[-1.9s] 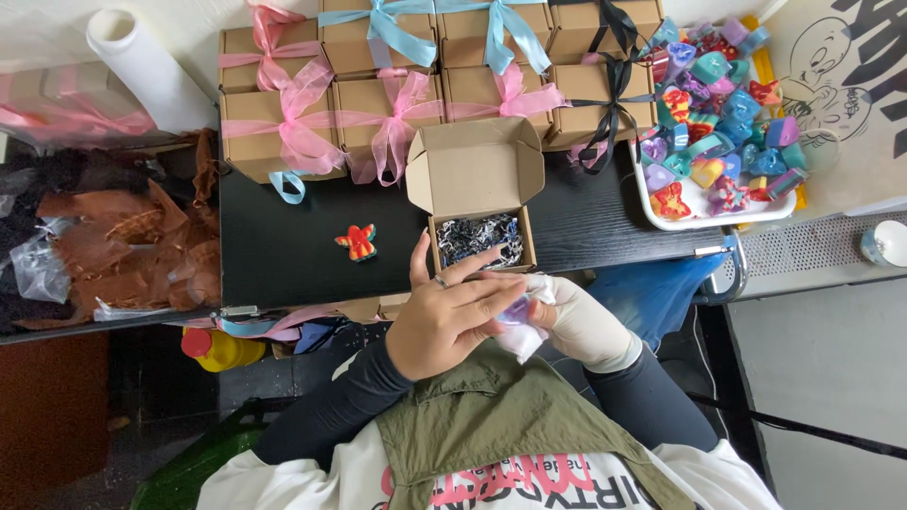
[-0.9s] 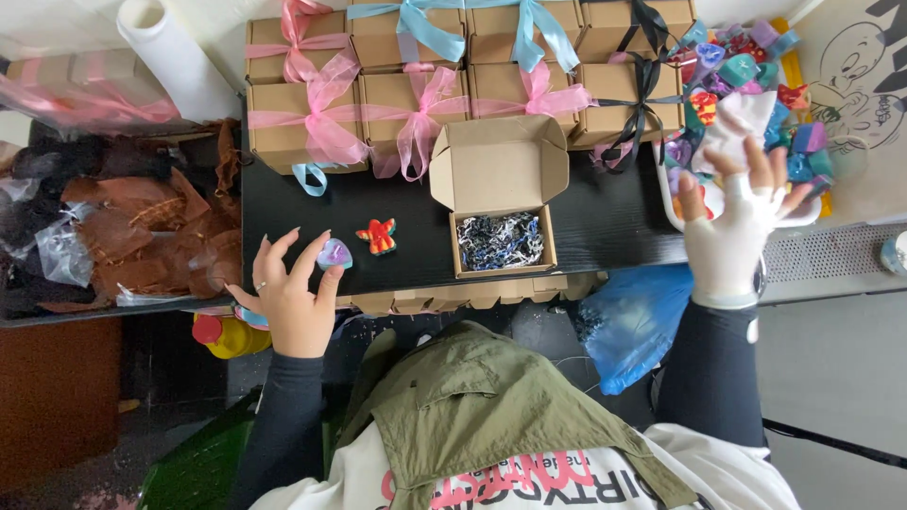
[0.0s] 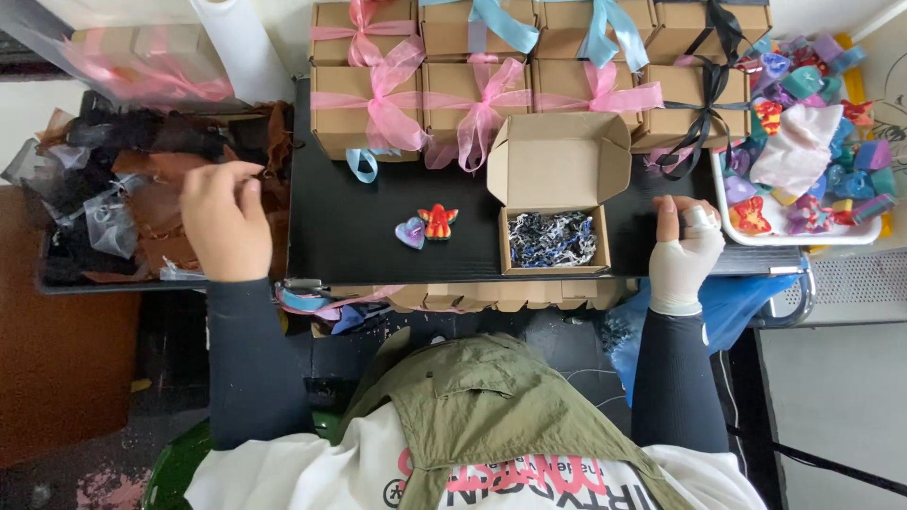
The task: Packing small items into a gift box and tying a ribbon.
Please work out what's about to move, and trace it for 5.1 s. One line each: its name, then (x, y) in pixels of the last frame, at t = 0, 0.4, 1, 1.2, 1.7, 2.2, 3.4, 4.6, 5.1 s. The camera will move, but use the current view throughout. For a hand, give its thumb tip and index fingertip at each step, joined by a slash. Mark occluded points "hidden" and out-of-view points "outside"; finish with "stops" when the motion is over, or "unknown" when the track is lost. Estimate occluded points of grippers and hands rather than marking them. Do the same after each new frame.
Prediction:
silver-gray organza pouch: hidden hidden hidden hidden hidden hidden (205, 161) (433, 272) (510, 279)
left hand: (264, 188)/(262, 173) (288, 193)/(275, 176) (204, 176)/(172, 164) (173, 185)/(167, 172) (236, 169)/(230, 147) (267, 187)/(269, 180) (185, 164)/(178, 155) (397, 260)/(406, 245) (494, 301)/(469, 275)
right hand: (666, 201)/(660, 204) (672, 198)/(665, 201) (684, 198)/(673, 202) (686, 198)/(674, 202) (684, 198)/(671, 203) (684, 197)/(671, 201) (688, 199)/(675, 201) (509, 304)/(522, 258) (525, 297)/(556, 291)

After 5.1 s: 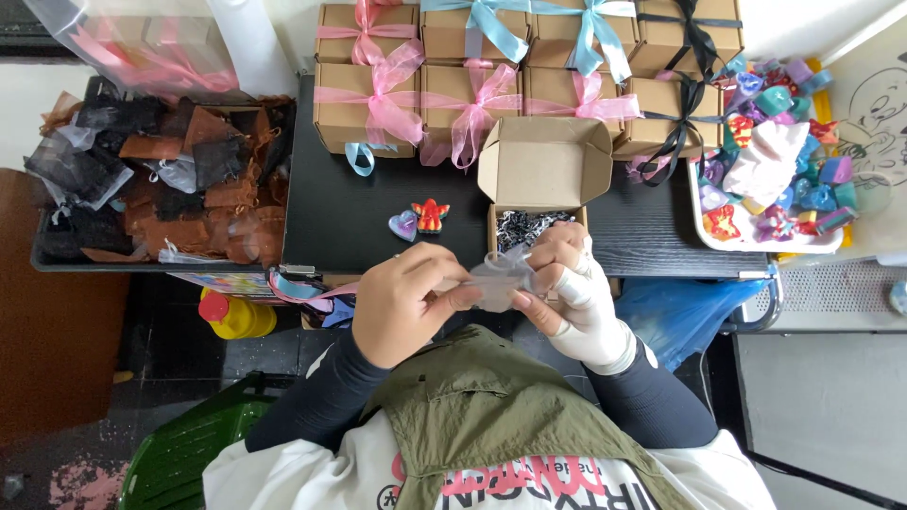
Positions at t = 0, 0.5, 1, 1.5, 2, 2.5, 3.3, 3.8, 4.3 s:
purple and teal heart-shaped soap: (404, 225) (404, 225) (404, 225) (404, 225) (404, 225) (437, 243) (509, 282) (502, 284) (493, 278)
silver-gray organza pouch: (496, 280) (512, 289) (477, 298) (425, 274) (347, 260) (309, 262) (483, 292) (497, 287) (493, 281)
brown organza pouch: hidden (429, 319) (429, 367) (404, 350) (354, 340) (335, 331) hidden hidden hidden
left hand: (480, 301)/(457, 276) (419, 256)/(445, 266) (492, 339)/(513, 332) (450, 298)/(469, 289) (384, 278)/(391, 269) (342, 273)/(349, 243) (482, 294)/(475, 255) (510, 290)/(488, 248) (513, 284)/(511, 258)
right hand: (509, 298)/(539, 293) (535, 316)/(522, 288) (545, 315)/(538, 292) (568, 282)/(567, 283) (459, 236)/(469, 234) (393, 240)/(362, 209) (501, 319)/(506, 256) (499, 328)/(503, 253) (484, 322)/(524, 285)

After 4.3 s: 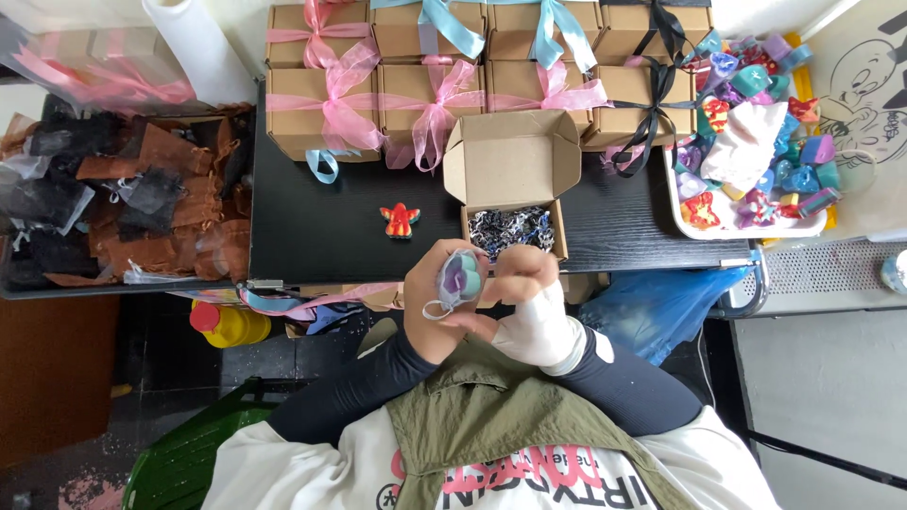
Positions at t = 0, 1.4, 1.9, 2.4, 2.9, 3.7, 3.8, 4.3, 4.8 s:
purple and teal heart-shaped soap: (461, 278) (459, 330) (454, 317) (472, 287) (541, 250) (540, 245) (537, 237) stops
red angel-shaped soap: (400, 220) (400, 220) (400, 220) (400, 220) (400, 220) (400, 220) (400, 220) (403, 217) (426, 232)
silver-gray organza pouch: (458, 282) (471, 313) (461, 315) (482, 280) (553, 242) (539, 233) stops
brown organza pouch: hidden (442, 359) (441, 353) (455, 330) hidden hidden hidden hidden hidden
left hand: (482, 282)/(476, 256) (457, 288)/(472, 288) (435, 254)/(476, 258) (447, 231)/(472, 248) (505, 267)/(487, 250) (489, 269)/(479, 252) (482, 263)/(467, 233) (417, 250)/(393, 187) (433, 252)/(419, 206)
right hand: (451, 324)/(487, 285) (499, 310)/(517, 291) (525, 330)/(543, 333) (480, 312)/(499, 253) (547, 253)/(551, 227) (530, 244)/(549, 206) (548, 233)/(576, 204) (512, 278)/(525, 224) (578, 246)/(564, 240)

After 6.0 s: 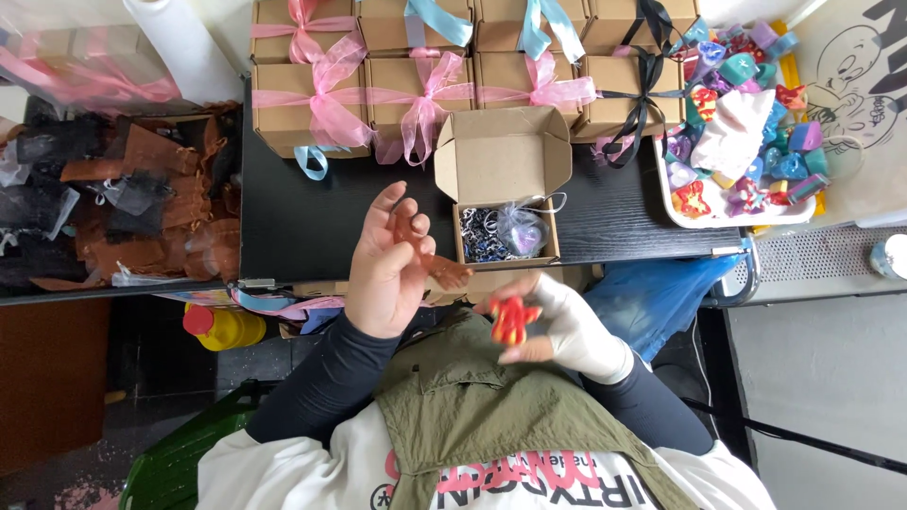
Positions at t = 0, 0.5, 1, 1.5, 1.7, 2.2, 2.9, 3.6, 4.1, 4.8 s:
red angel-shaped soap: (512, 319) (513, 307) (514, 306) (521, 337) (530, 325) (498, 329) (505, 307) (503, 290) (482, 275) (491, 274)
brown organza pouch: (429, 256) (451, 238) (463, 275) (464, 332) (473, 325) (465, 291) (476, 301) (480, 294) (486, 320) (502, 313)
left hand: (416, 258)/(406, 191) (438, 240)/(425, 214) (410, 243)/(396, 211) (466, 314)/(458, 303) (483, 331)/(462, 297) (470, 310)/(476, 245) (480, 302)/(489, 272) (503, 320)/(501, 265) (515, 306)/(503, 240) (517, 313)/(507, 233)
right hand: (505, 350)/(503, 291) (497, 338)/(507, 277) (504, 345)/(503, 278) (523, 381)/(508, 311) (529, 371)/(516, 300) (489, 369)/(491, 296) (503, 352)/(494, 274) (508, 328)/(508, 264) (508, 329)/(525, 299) (512, 282)/(523, 276)

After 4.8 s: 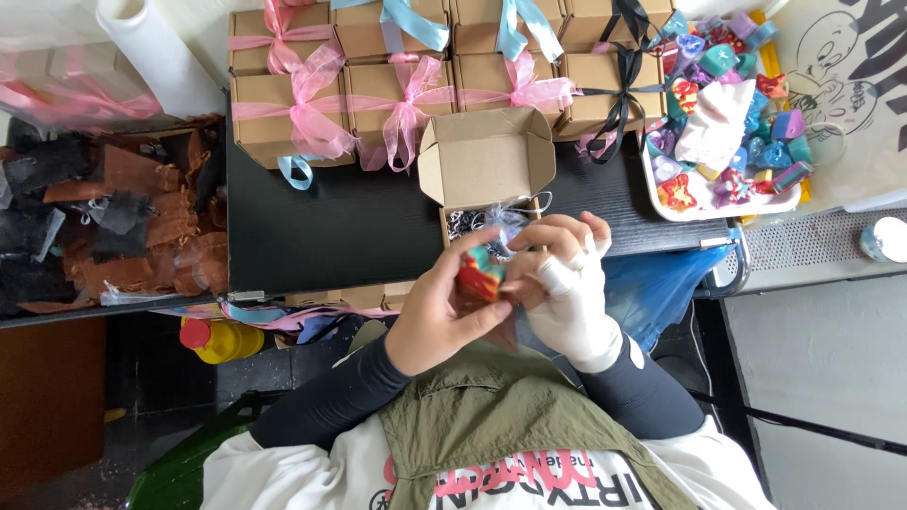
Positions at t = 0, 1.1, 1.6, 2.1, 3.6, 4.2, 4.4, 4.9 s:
red angel-shaped soap: (479, 276) (493, 276) (500, 285) (502, 288) (493, 347) (497, 329) (497, 338) (494, 320)
brown organza pouch: (492, 315) (506, 322) (506, 317) (505, 326) (470, 370) (486, 355) (488, 359) (504, 312)
left hand: (507, 314)/(494, 234) (483, 305)/(496, 240) (491, 316)/(502, 249) (469, 288)/(476, 269) (478, 369)/(466, 348) (476, 323)/(463, 306) (484, 328)/(469, 310) (477, 303)/(468, 295)
right hand: (501, 282)/(511, 276) (522, 294)/(530, 275) (522, 312)/(539, 295) (528, 308)/(544, 293) (516, 380)/(523, 342) (520, 361)/(537, 326) (518, 359)/(535, 325) (527, 351)/(547, 312)

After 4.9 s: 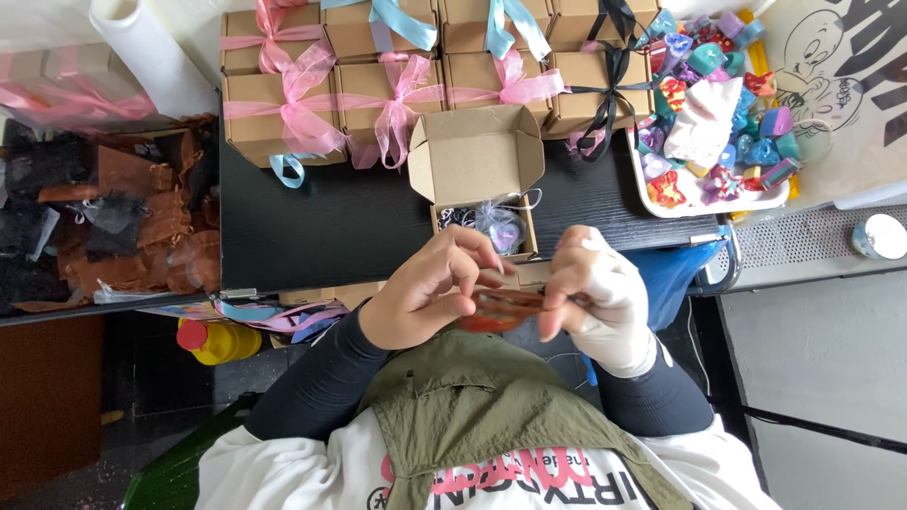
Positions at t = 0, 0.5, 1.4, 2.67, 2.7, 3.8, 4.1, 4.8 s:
red angel-shaped soap: (489, 317) (519, 323) (478, 300) (449, 294) (450, 294) (471, 237) (466, 241) (453, 256)
brown organza pouch: (499, 309) (516, 306) (487, 288) (459, 290) (460, 288) (475, 232) (476, 237) (463, 252)
left hand: (472, 301)/(463, 293) (480, 283)/(517, 247) (454, 253)/(481, 253) (413, 229)/(428, 233) (414, 229)/(430, 232) (473, 255)/(478, 219) (469, 262)/(470, 225) (459, 276)/(463, 241)
right hand: (522, 348)/(542, 310) (527, 309)/(544, 295) (503, 291)/(511, 289) (488, 350)/(494, 282) (479, 346)/(486, 267) (492, 246)/(504, 225) (489, 266)/(497, 238) (500, 256)/(502, 248)

